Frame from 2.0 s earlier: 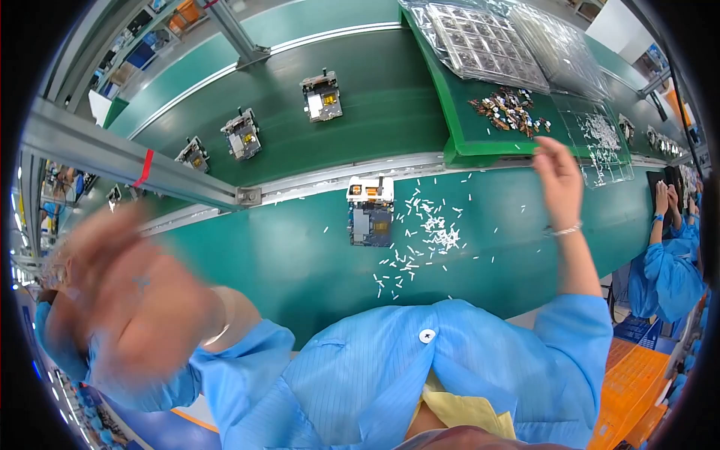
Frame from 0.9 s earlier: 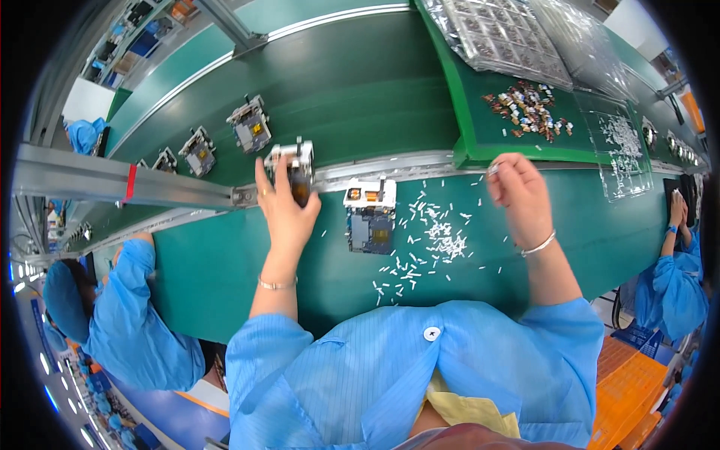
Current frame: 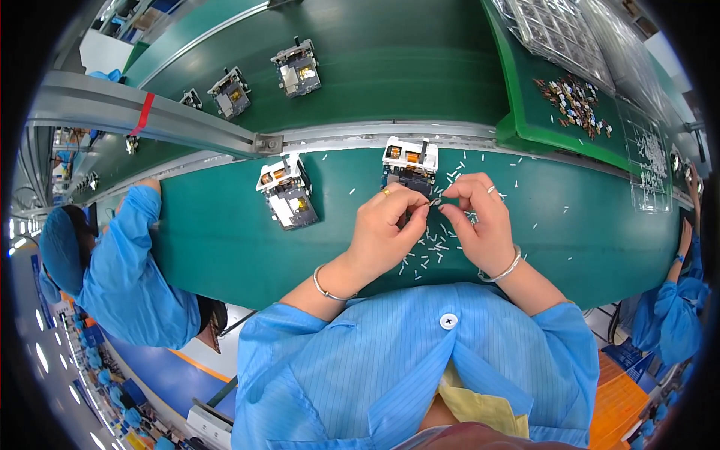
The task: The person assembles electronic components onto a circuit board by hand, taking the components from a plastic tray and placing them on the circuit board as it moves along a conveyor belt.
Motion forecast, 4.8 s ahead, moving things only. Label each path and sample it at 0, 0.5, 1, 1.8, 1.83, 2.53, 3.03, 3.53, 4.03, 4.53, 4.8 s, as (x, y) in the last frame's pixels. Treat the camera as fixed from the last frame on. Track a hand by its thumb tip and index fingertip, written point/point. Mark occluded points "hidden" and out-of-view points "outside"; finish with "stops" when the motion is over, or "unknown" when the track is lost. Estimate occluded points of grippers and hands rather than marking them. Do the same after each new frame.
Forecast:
circuit board assembly with white bracket: (409, 169) (409, 169) (406, 181) (407, 178) (408, 178) (414, 180) (418, 165) (457, 67) stops
circuit board assembly with white bracket: (297, 69) (297, 69) (297, 69) (297, 69) (297, 69) (297, 69) (297, 69) (358, 47) (381, 156) (376, 171) (376, 171)
small flex cable component: (434, 202) (437, 202) (451, 204) hidden hidden hidden hidden hidden hidden hidden hidden
small flex cable component: hidden hidden hidden hidden hidden hidden hidden hidden (541, 72) (439, 216) (434, 217)
left hand: (423, 210)/(423, 204) (426, 203)/(425, 207) (385, 189)/(379, 140) (412, 184)/(406, 144) (412, 184)/(407, 146) (414, 182)/(413, 161) (414, 170)/(408, 143) (379, 65)/(356, 30) (400, 174)/(379, 134) (429, 217)/(431, 220) (425, 220)/(422, 219)
right hand: (448, 203)/(452, 193) (464, 219)/(470, 213) (457, 210)/(457, 201) (427, 180)/(429, 173) (427, 180)/(429, 173) (428, 181)/(431, 155) (430, 165)/(429, 144) (511, 71)/(510, 58) (542, 78)/(543, 78) (451, 222)/(454, 216) (442, 218)/(447, 209)

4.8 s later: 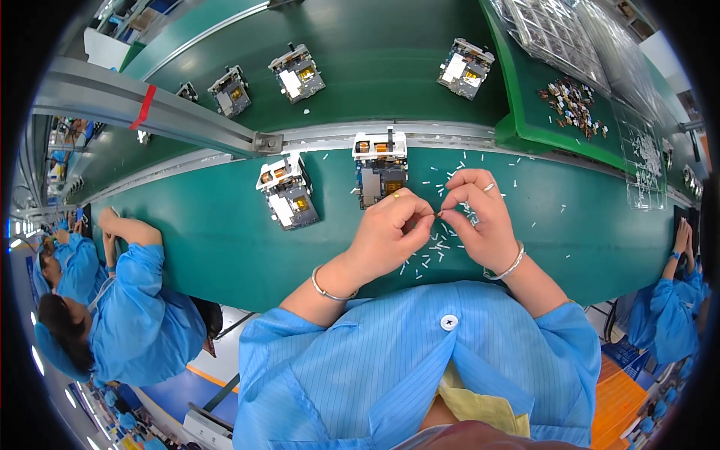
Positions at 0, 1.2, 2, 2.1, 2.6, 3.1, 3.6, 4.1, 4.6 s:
circuit board assembly with white bracket: (381, 169) (374, 171) (375, 172) (375, 172) (372, 173) (369, 176) (359, 187) (401, 154) (447, 83)
small flex cable component: (438, 215) (384, 169) hidden hidden hidden hidden hidden hidden hidden
left hand: (429, 218)/(426, 217) (380, 182)/(372, 141) (378, 174)/(375, 150) (378, 175)/(375, 150) (378, 174)/(375, 151) (379, 172)/(376, 149) (382, 168)/(381, 149) (391, 160)/(365, 127) (386, 110)/(353, 82)
right hand: (446, 216)/(452, 206) (394, 172)/(395, 166) (395, 169)/(394, 149) (394, 169)/(394, 149) (393, 169)/(393, 149) (397, 170)/(393, 149) (395, 165)/(396, 147) (441, 128)/(440, 117) (464, 104)/(458, 95)

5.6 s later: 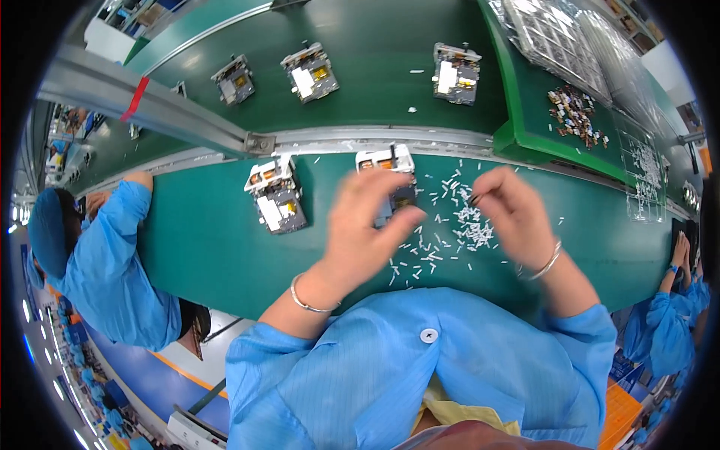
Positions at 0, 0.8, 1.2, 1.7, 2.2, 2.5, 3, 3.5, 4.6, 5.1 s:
small flex cable component: (474, 200) (409, 230) (407, 232) (423, 234) (418, 246) (418, 244) (423, 255) (399, 190) hidden hidden
small flex cable component: hidden hidden hidden (383, 227) (389, 242) (392, 251) (397, 265) hidden hidden hidden
left hand: (413, 214)/(408, 179) (406, 237)/(404, 235) (406, 239)/(401, 234) (386, 228)/(397, 220) (409, 247)/(412, 245) (409, 246)/(410, 245) (408, 240)/(414, 251) (391, 202)/(373, 149) (392, 192)/(385, 155) (391, 193)/(386, 158)
right hand: (482, 198)/(482, 192) (416, 232)/(414, 227) (414, 232)/(412, 228) (430, 242)/(431, 237) (423, 250)/(426, 240) (425, 249)/(429, 246) (433, 253)/(430, 245) (408, 193)/(407, 185) (409, 188)/(405, 169) (409, 188)/(404, 167)

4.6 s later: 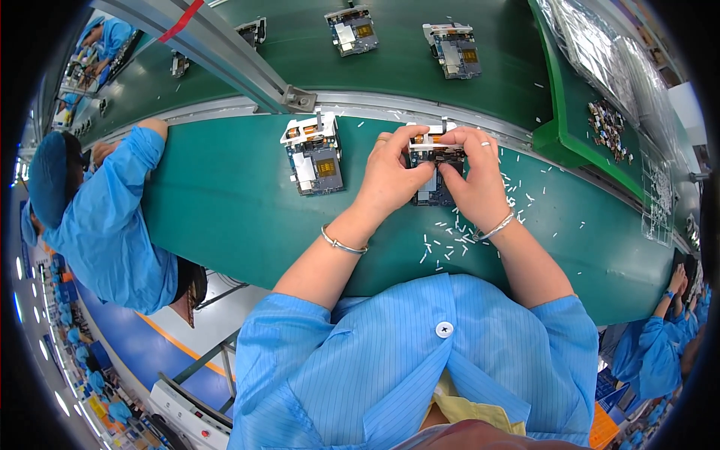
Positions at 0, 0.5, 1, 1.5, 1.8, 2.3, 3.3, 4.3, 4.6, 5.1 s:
circuit board assembly with white bracket: (435, 164) (436, 165) (433, 165) (435, 166) (450, 96) (498, 78) stops
circuit board assembly with white bracket: (453, 51) (453, 51) (453, 51) (453, 51) (453, 51) (501, 57) (447, 162) stops
small flex cable component: hidden hidden hidden hidden (398, 149) (409, 163) (436, 202) (441, 208) (457, 214) (460, 168)
left hand: (429, 168)/(425, 131) (428, 168)/(426, 133) (428, 167)/(426, 136) (426, 166)/(422, 133) (420, 146)/(407, 124) (416, 146)/(413, 131) (418, 193)/(421, 178) (439, 208)/(442, 218) (455, 215)/(461, 223) (440, 184)/(436, 135)
right hand: (446, 166)/(447, 146) (445, 166)/(443, 145) (443, 165)/(443, 144) (446, 164)/(446, 145) (463, 102)/(465, 83) (489, 76)/(521, 53) (443, 208)/(447, 205) (493, 197)/(496, 194) (459, 228)/(463, 212) (469, 172)/(466, 164)

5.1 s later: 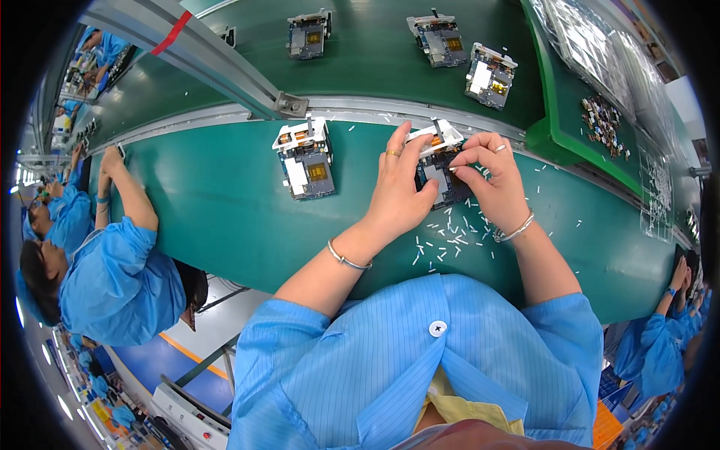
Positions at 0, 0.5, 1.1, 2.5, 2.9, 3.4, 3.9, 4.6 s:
circuit board assembly with white bracket: (305, 159) (305, 159) (305, 159) (305, 159) (305, 159) (305, 159) (305, 159) (285, 159)
circuit board assembly with white bracket: (440, 164) (438, 161) (437, 162) (439, 159) (440, 144) (523, 58) stops
circuit board assembly with white bracket: (438, 39) (438, 39) (438, 39) (438, 39) (438, 39) (495, 45) (436, 130) (345, 140)
left hand: (432, 185)/(426, 136) (431, 180)/(430, 135) (433, 168)/(430, 138) (430, 164)/(434, 139) (427, 159)/(420, 125) (434, 156)/(429, 131) (404, 138)/(387, 112) (369, 170)/(369, 128)
right hand: (461, 172)/(456, 164) (447, 166)/(446, 159) (450, 160)/(449, 151) (446, 164)/(449, 141) (450, 146)/(453, 126) (491, 61)/(502, 33) (429, 166)/(457, 110) (535, 149)/(535, 136)

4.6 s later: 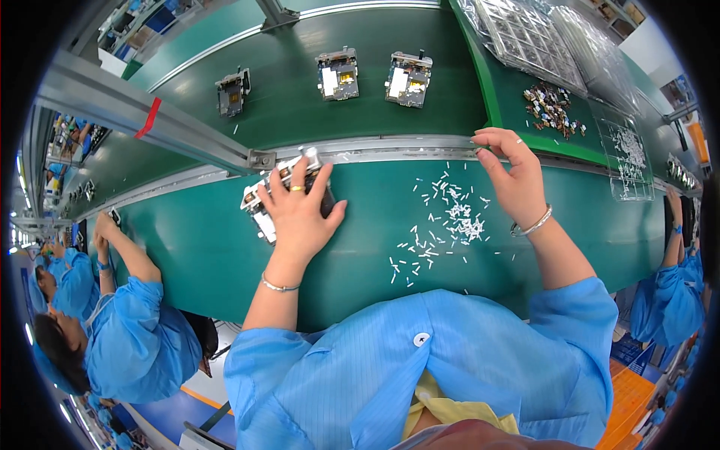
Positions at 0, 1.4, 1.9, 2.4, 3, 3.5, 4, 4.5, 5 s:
circuit board assembly with white bracket: (262, 211) (217, 242) stops
circuit board assembly with white bracket: (306, 189) (246, 226) stops
circuit board assembly with white bracket: (338, 74) (358, 177) (358, 184) stops
small flex cable component: hidden (461, 194) (407, 230) (404, 230) (415, 234) (409, 235) (364, 184) hidden hidden
left hand: (337, 207)/(329, 170) (374, 208)/(351, 161) (398, 239)/(395, 239) (398, 237)/(397, 234) (409, 241)/(407, 237) (396, 232)/(400, 240) (352, 196)/(338, 152) (358, 187)/(343, 153) (361, 187)/(348, 153)
right hand: (480, 155)/(477, 143) (468, 186)/(465, 184) (410, 227)/(408, 223) (413, 231)/(412, 225) (421, 238)/(424, 234) (422, 238)/(420, 232) (374, 184)/(373, 180) stops

